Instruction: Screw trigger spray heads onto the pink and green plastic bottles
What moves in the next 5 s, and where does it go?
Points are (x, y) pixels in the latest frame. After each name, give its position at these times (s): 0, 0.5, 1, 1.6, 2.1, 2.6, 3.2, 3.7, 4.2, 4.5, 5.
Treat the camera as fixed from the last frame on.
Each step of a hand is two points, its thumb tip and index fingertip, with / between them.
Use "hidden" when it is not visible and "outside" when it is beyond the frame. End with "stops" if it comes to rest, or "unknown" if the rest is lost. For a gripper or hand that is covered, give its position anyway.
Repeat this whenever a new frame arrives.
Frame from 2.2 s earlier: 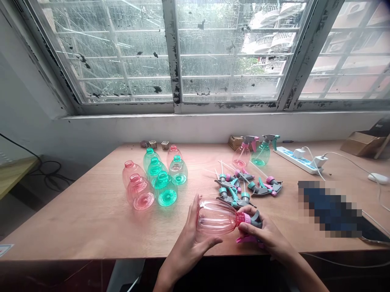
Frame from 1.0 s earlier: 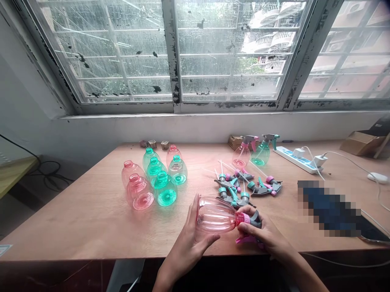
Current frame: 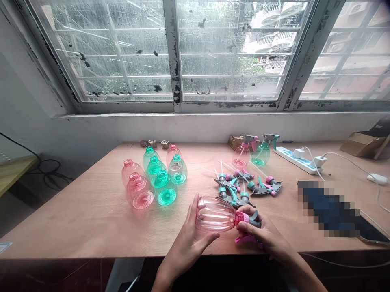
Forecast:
left hand: (216, 231)/(198, 194) (215, 231)/(199, 195) (218, 234)/(196, 195) (216, 232)/(199, 196) (216, 233)/(198, 196) (215, 232)/(198, 195) (215, 231)/(199, 194) (211, 226)/(202, 196) stops

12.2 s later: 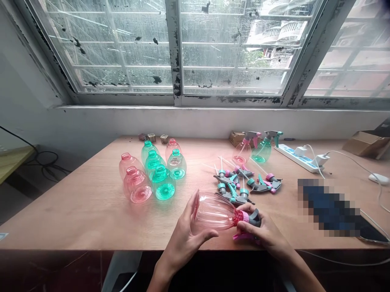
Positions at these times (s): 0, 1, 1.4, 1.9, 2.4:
pink plastic bottle: (215, 212) (216, 207) (219, 209) (221, 211) (210, 233)
pink and grey trigger spray head: (251, 220) (251, 220) (257, 226) (259, 233) (256, 250)
left hand: (216, 231)/(197, 191) (206, 216)/(201, 200) (209, 222)/(204, 200) (210, 226)/(203, 198) (198, 230)/(197, 204)
right hand: (236, 223)/(237, 215) (237, 220)/(239, 216) (245, 218)/(243, 221) (246, 220)/(245, 230) (247, 250)/(237, 240)

